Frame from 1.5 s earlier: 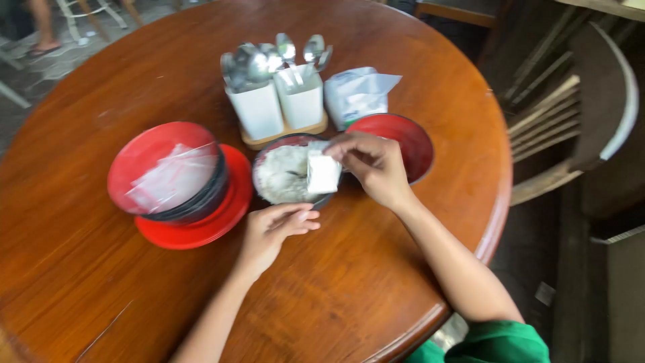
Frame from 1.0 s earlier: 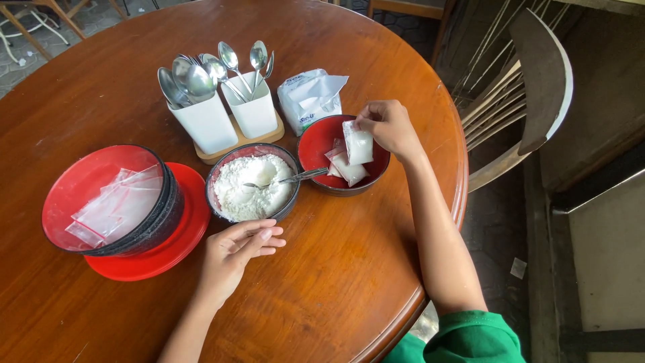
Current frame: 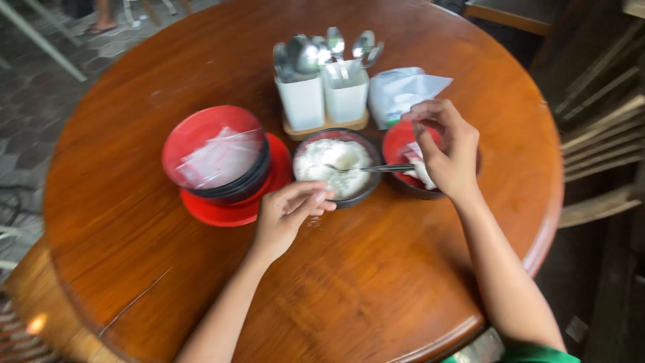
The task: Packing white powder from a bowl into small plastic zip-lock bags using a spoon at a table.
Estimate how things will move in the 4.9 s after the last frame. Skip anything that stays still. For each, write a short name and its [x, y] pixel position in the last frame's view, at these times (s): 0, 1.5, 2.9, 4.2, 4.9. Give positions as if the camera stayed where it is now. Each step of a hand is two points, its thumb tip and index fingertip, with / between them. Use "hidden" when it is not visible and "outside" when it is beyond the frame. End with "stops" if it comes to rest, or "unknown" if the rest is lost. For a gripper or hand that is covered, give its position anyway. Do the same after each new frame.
small clear zip-lock bag: hidden [351, 196] [337, 188] stops
long metal spoon: [371, 168] [371, 168] [371, 168] [412, 161] [424, 154]
left hand: [324, 195]/[328, 183] [358, 219]/[352, 172] [350, 203]/[339, 172] [352, 195]/[336, 166] [352, 197]/[337, 168]
right hand: [421, 128]/[412, 114] [352, 214]/[355, 187] [440, 195]/[454, 175] [431, 154]/[420, 161] [453, 142]/[439, 149]

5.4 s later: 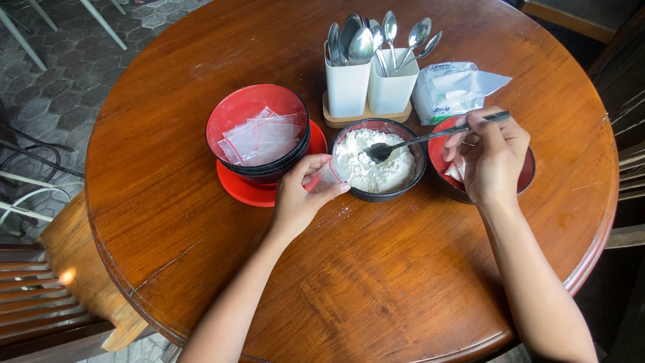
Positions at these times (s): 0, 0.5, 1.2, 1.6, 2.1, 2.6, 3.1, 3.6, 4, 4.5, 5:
long metal spoon: [436, 134] [419, 147] [427, 148] [408, 152] [435, 137] [396, 174] [419, 148] [414, 147] [440, 135] [393, 180] [414, 150]
right hand: [476, 117]/[463, 121] [454, 132]/[442, 134] [460, 138]/[448, 145] [433, 137]/[421, 145] [475, 119]/[464, 124] [425, 170]/[409, 172] [449, 135]/[434, 146] [442, 131]/[428, 138] [482, 119]/[469, 122] [417, 177]/[402, 183] [438, 138]/[427, 146]

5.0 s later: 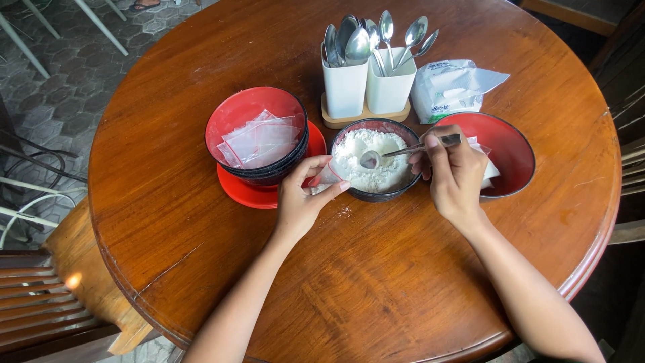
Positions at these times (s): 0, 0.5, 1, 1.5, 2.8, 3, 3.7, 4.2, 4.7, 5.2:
long metal spoon: [409, 150] [403, 152] [426, 137] [385, 175] [425, 140] [438, 136] [425, 156] [406, 153] [414, 145] [411, 148]
right hand: [434, 137]/[424, 145] [424, 138]/[413, 147] [461, 119]/[449, 125] [404, 171]/[390, 175] [459, 125]/[445, 132] [477, 120]/[461, 125] [467, 151]/[448, 154] [432, 139]/[421, 148] [448, 127]/[433, 135] [437, 132]/[423, 140]

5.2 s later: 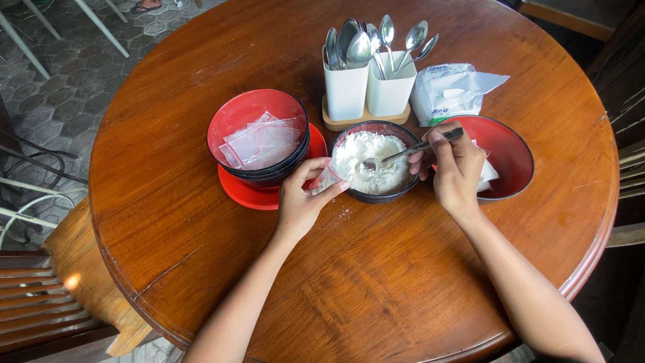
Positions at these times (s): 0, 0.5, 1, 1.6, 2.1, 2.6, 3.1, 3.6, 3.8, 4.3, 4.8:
long metal spoon: [412, 149] [405, 151] [415, 146] [421, 146] [426, 151] [402, 158] [421, 145] [404, 157] [390, 174] [429, 141] [413, 149]
right hand: [438, 134]/[424, 142] [427, 138]/[413, 146] [444, 128]/[432, 134] [460, 128]/[447, 132] [462, 141]/[446, 148] [425, 143]/[413, 152] [454, 127]/[441, 135] [436, 143]/[420, 152] [417, 169]/[402, 175] [470, 126]/[455, 133] [441, 131]/[429, 139]

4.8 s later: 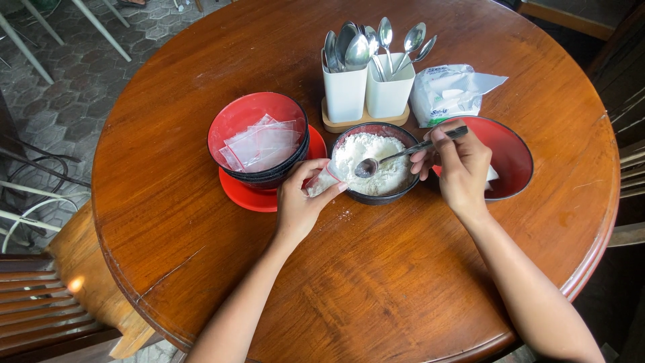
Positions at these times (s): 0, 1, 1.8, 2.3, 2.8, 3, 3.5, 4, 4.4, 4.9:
long metal spoon: [411, 150] [411, 152] [400, 156] [406, 152] [418, 150] [396, 170] [406, 155] [402, 155] [420, 145] [416, 149]
right hand: [440, 132]/[427, 140] [448, 135]/[431, 143] [424, 142]/[412, 151] [435, 135]/[421, 143] [458, 133]/[441, 140] [425, 165]/[410, 168] [429, 142]/[417, 151] [426, 141]/[413, 149] [452, 128]/[437, 136] [452, 133]/[439, 138]

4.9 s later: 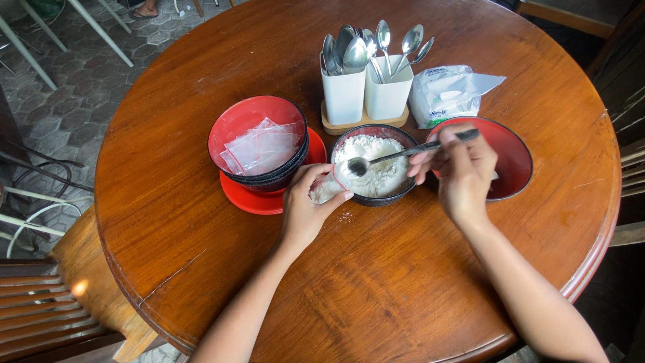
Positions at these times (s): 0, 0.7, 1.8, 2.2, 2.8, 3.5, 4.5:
long metal spoon: [413, 150] [415, 153] [429, 141] [390, 175] [395, 157] [394, 157] [402, 152]
left hand: [349, 195]/[334, 168] [337, 178]/[325, 161] [344, 188]/[326, 163] stops
right hand: [449, 134]/[436, 139] [446, 140]/[432, 150] [468, 121]/[454, 128] [417, 173]/[402, 175] [417, 146]/[406, 153] [414, 144]/[402, 153] [428, 136]/[416, 142]

